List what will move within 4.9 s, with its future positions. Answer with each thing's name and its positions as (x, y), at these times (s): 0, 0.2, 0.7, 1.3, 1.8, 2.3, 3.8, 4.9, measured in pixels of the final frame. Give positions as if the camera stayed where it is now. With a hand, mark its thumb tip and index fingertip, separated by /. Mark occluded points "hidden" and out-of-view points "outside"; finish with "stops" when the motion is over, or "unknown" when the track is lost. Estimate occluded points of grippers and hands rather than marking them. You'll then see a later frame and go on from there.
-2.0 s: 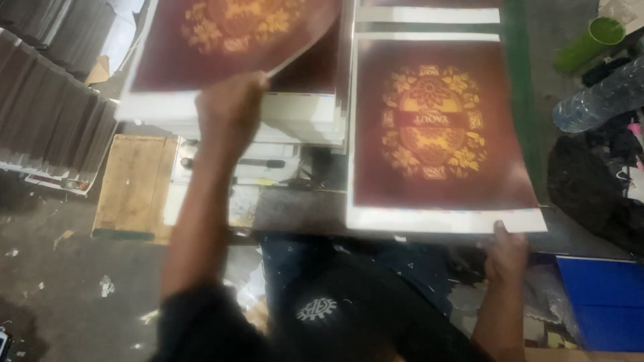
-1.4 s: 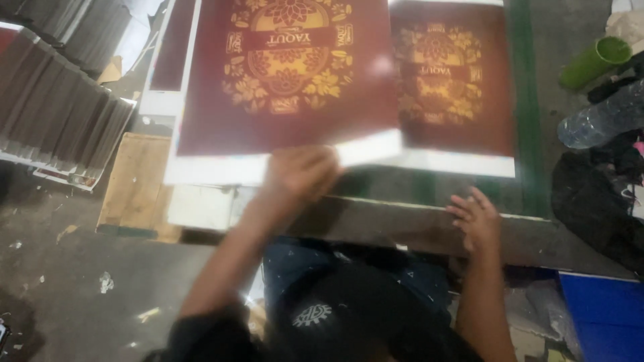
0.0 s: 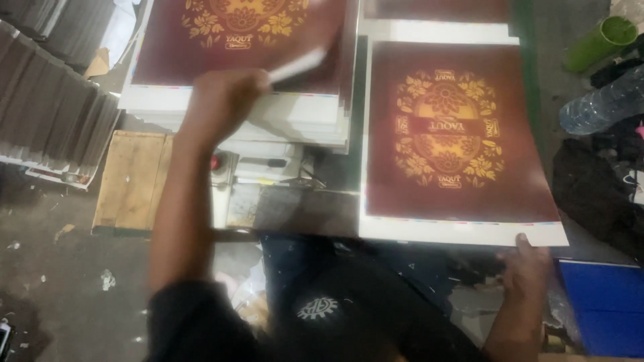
maroon and gold printed sheet: (448, 126) (437, 115) (488, 21) (488, 21) (488, 21) (488, 21) hidden hidden
maroon and gold printed sheet: (243, 18) (240, 16) (267, 20) (360, 50) (427, 109) (445, 121) hidden outside
maroon and gold printed sheet: hidden hidden (142, 38) (142, 38) (142, 38) (241, 10) (312, 98) (429, 91)
left hand: (271, 97)/(270, 86) (256, 72)/(258, 82) (312, 146)/(308, 143) (397, 202)/(392, 181) (278, 125)/(272, 87) (254, 71)/(256, 68) (298, 214)/(291, 190) (286, 86)/(268, 44)
right hand: (521, 235)/(526, 224) (504, 221)/(508, 212) (482, 188)/(488, 178) (454, 185)/(449, 174) (510, 227)/(514, 212) (513, 230)/(515, 222) (452, 207)/(456, 195) (498, 198)/(508, 190)

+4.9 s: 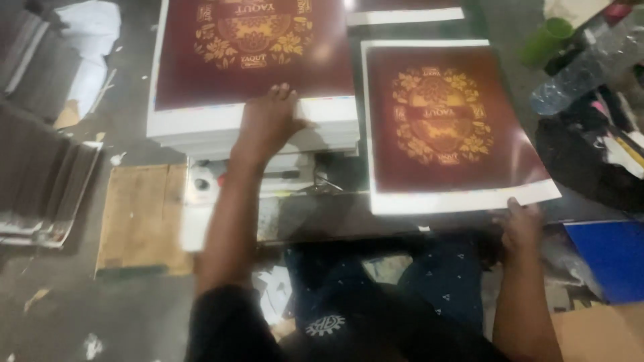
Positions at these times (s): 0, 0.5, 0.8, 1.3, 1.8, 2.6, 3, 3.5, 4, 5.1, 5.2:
maroon and gold printed sheet: (441, 113) (442, 52) (428, 16) outside outside outside outside hidden hidden hidden hidden
maroon and gold printed sheet: (255, 22) outside outside outside outside (470, 105) (430, 73) (535, 44) (535, 44) hidden hidden
maroon and gold printed sheet: hidden hidden hidden hidden (278, 24) (278, 24) (305, 74) (352, 59) (559, 135) (480, 81) (520, 65)
maroon and gold printed sheet: hidden hidden hidden hidden hidden hidden hidden hidden (252, 46) (276, 41) (275, 43)
left hand: (313, 125)/(289, 89) (311, 100)/(298, 90) (315, 89)/(308, 80) (312, 90)/(312, 83) (364, 100)/(366, 88) (328, 155)/(294, 121) (326, 167)/(303, 149) (342, 145)/(343, 140) (369, 187)/(366, 169) (287, 138)/(289, 137) (284, 136)/(285, 140)
right hand: (510, 198)/(515, 189) (485, 134)/(489, 127) (479, 90)/(483, 87) (467, 62)/(472, 63) (401, 145)/(390, 135) (497, 177)/(496, 169) (463, 123)/(460, 122) (408, 177)/(402, 163) (471, 198)/(471, 185) (472, 128)/(468, 128) (469, 138)/(470, 135)

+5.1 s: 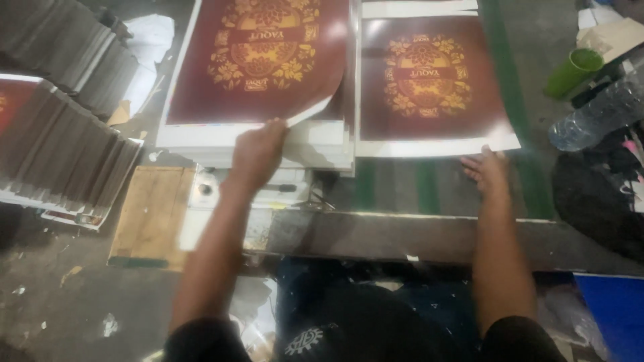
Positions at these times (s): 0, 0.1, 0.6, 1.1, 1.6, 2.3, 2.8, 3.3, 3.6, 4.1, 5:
maroon and gold printed sheet: (427, 73) (440, 51) (440, 51) hidden hidden hidden hidden hidden hidden hidden hidden
maroon and gold printed sheet: (265, 36) (265, 38) (266, 36) (398, 71) (438, 119) (437, 73) hidden hidden hidden hidden hidden
maroon and gold printed sheet: hidden hidden hidden (272, 42) (272, 42) (300, 61) (398, 85) (462, 129) (460, 120) (457, 92) (457, 92)
maroon and gold printed sheet: hidden hidden hidden hidden hidden (200, 68) (200, 68) (200, 68) (301, 22) (310, 31) (447, 79)
left hand: (280, 131)/(282, 130) (278, 129)/(279, 133) (256, 82)/(255, 89) (363, 180)/(365, 165) (308, 158)/(287, 125) (328, 155)/(327, 148) (370, 186)/(368, 162) (319, 140)/(302, 112) (318, 134)/(299, 127) (304, 115)/(308, 105) (388, 181)/(384, 172)
right hand: (484, 147)/(482, 147) (479, 156)/(483, 153) (442, 200)/(438, 187) (457, 194)/(464, 183) (496, 207)/(501, 198) (435, 192)/(436, 181) (474, 208)/(479, 199) (525, 240)/(531, 230) (511, 218)/(519, 208) (496, 185)/(511, 182) (475, 201)/(474, 189)

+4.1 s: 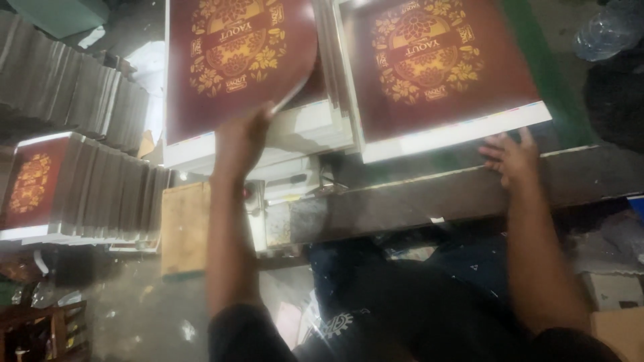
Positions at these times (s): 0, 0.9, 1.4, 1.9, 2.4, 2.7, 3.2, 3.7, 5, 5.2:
maroon and gold printed sheet: (236, 32) (350, 61) (423, 72) (417, 77) (407, 30) (407, 30) (407, 30) (407, 30) hidden hidden
maroon and gold printed sheet: hidden (224, 34) (224, 34) (217, 29) (225, 60) (261, 82) (334, 84) (413, 89) (386, 20) (386, 20)
maroon and gold printed sheet: hidden hidden hidden hidden (152, 80) (152, 80) (152, 80) (152, 80) (213, 47) (202, 43)
left hand: (267, 117)/(269, 106) (362, 167)/(356, 159) (276, 134)/(260, 104) (239, 106)/(243, 107) (289, 142)/(287, 142) (384, 189)/(375, 191) (342, 193)/(337, 171) (291, 140)/(257, 114) (244, 94)/(237, 101) (198, 80)/(201, 87)
right hand: (501, 135)/(520, 126) (470, 163)/(469, 149) (560, 184)/(561, 174) (530, 160)/(533, 150) (495, 118)/(507, 113) (414, 194)/(408, 181) (487, 189)/(485, 182) (519, 197)/(524, 185) (463, 175)/(462, 162) (460, 175)/(455, 161)

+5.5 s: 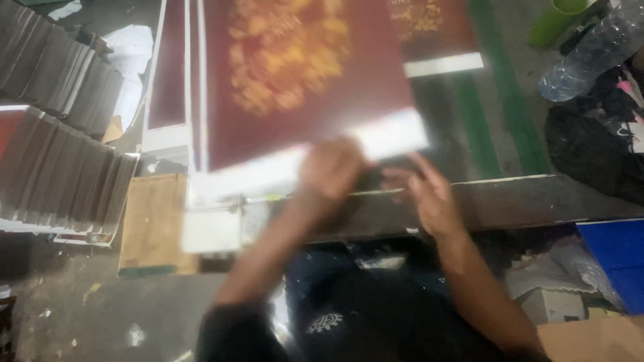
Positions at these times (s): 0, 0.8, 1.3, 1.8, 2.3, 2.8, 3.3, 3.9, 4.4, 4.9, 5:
maroon and gold printed sheet: (292, 45) (448, 88) (415, 78) (402, 26) outside hidden hidden hidden hidden hidden hidden
maroon and gold printed sheet: (197, 85) (269, 60) (219, 59) (217, 64) (272, 35) (391, 42) (390, 61) (381, 10) (381, 10) hidden hidden
maroon and gold printed sheet: (167, 65) (167, 65) (167, 65) (167, 65) (167, 65) (167, 65) (220, 17) (225, 23) (271, 27) (412, 67) (426, 79)
maroon and gold printed sheet: hidden hidden hidden hidden hidden hidden hidden hidden (167, 73) (251, 52) (253, 49)
left hand: (365, 169)/(362, 159) (271, 155)/(236, 125) (273, 192)/(243, 145) (234, 167)/(239, 154) (367, 189)/(358, 167) (296, 129)/(264, 108) (283, 120)/(269, 105) (255, 76)/(249, 85) (345, 146)/(340, 141) (320, 154)/(302, 126) (309, 162)/(283, 123)
right hand: (413, 178)/(407, 157) (534, 203)/(545, 184) (494, 150)/(501, 142) (465, 89)/(470, 87) (412, 152)/(409, 144) (510, 187)/(514, 178) (489, 153)/(492, 148) (461, 157)/(468, 146) (400, 162)/(389, 148) (496, 183)/(497, 177) (510, 187)/(514, 173)

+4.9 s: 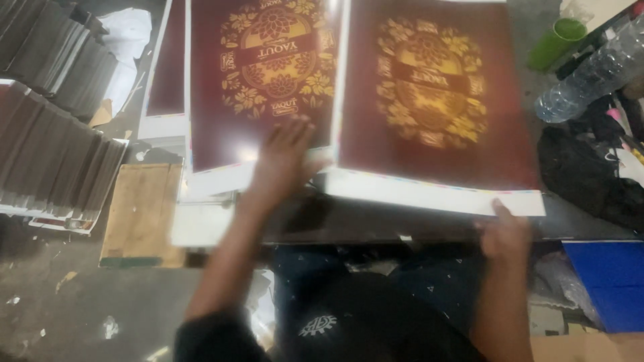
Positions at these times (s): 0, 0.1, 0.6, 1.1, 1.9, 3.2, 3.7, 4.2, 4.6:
maroon and gold printed sheet: (430, 78) (442, 92) (427, 97) (413, 44) hidden hidden hidden hidden hidden
maroon and gold printed sheet: (277, 50) (277, 46) (252, 32) (251, 41) (408, 56) (436, 23) (436, 23) hidden hidden
maroon and gold printed sheet: (167, 60) (167, 60) (167, 60) (167, 60) (167, 60) (278, 30) (339, 69) (426, 110) (431, 123)
maroon and gold printed sheet: hidden hidden hidden hidden hidden (167, 50) (167, 50) (167, 50) (230, 26)
left hand: (329, 160)/(313, 129) (317, 167)/(293, 123) (220, 140)/(231, 124) (235, 152)/(238, 135) (321, 130)/(306, 98) (337, 137)/(335, 134) (344, 154)/(335, 147) (274, 123)/(265, 95) (251, 73)/(251, 72)
right hand: (496, 201)/(496, 194) (510, 207)/(514, 193) (499, 183)/(500, 178) (481, 122)/(480, 120) (477, 189)/(475, 181) (437, 179)/(437, 167) (454, 184)/(454, 175) (525, 225)/(529, 210) (521, 222)/(527, 210)

